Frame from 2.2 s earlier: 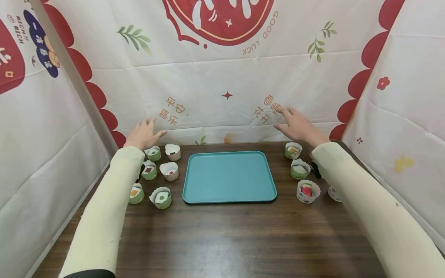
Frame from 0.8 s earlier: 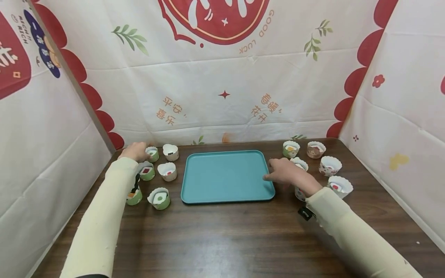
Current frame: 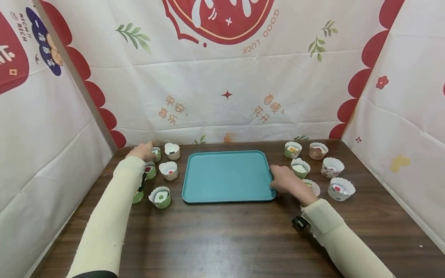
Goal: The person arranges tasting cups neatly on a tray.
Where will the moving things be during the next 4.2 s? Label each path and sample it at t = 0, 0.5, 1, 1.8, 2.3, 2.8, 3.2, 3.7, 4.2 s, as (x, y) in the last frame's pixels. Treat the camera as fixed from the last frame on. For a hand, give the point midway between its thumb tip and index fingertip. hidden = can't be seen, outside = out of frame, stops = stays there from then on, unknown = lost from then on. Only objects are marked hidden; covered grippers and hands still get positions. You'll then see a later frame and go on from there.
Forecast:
green paper cup with green-centered sushi: (155, 154) (155, 154) (150, 150) (163, 138) (182, 141) (192, 146) (198, 149) (201, 155) (200, 155)
left hand: (162, 151) (159, 152) (154, 147) (170, 136) (189, 139) (200, 143) (205, 147) (208, 152) (209, 153)

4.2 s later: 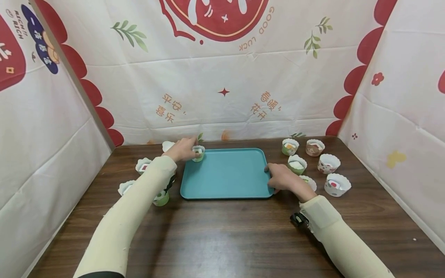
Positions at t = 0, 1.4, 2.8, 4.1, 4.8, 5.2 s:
white paper cup with rice ball: (168, 147) (168, 147) (172, 149) (184, 136) (206, 137) (212, 144)
left hand: (206, 151) (194, 135) (177, 147) (191, 133) (213, 134) (218, 141)

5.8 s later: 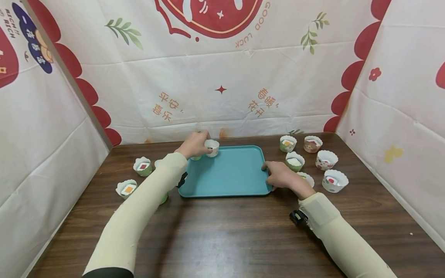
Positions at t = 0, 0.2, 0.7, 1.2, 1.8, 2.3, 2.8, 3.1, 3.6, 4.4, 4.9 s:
left hand: (217, 146) (218, 146) (220, 144) (216, 141) (191, 142) (163, 145) (147, 154) (148, 160) (150, 163) stops

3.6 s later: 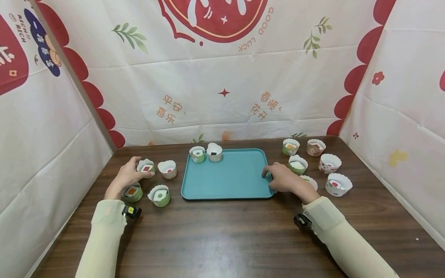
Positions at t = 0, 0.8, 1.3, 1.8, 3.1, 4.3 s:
green paper cup with red-centered sushi: (146, 168) (145, 168) (145, 168) (144, 164) (151, 153) (175, 154)
left hand: (154, 165) (152, 167) (151, 166) (150, 162) (158, 150) (183, 151)

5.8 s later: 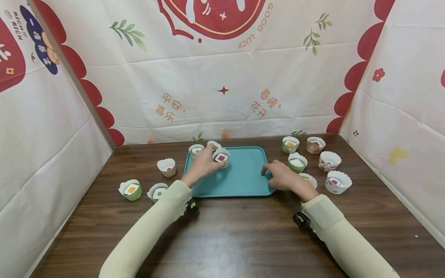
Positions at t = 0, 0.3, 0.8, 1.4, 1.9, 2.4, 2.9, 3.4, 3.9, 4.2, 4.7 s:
green paper cup with red-centered sushi: (221, 158) (227, 157) (232, 156) (233, 153) stops
left hand: (229, 156) (235, 154) (240, 155) (239, 154) (240, 147) (240, 148) (242, 149) (230, 147) (201, 149) (180, 145) (171, 154)

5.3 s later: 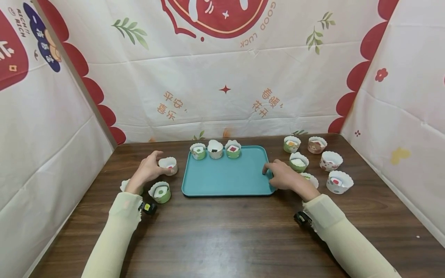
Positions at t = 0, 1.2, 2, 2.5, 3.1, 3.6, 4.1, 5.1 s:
pale pink paper cup with red-dot sushi: (168, 166) (168, 162) (168, 155) (168, 153) (172, 153) (179, 151) (194, 153) (236, 148)
left hand: (175, 161) (176, 160) (175, 153) (175, 151) (180, 150) (189, 148) (203, 150) (244, 145)

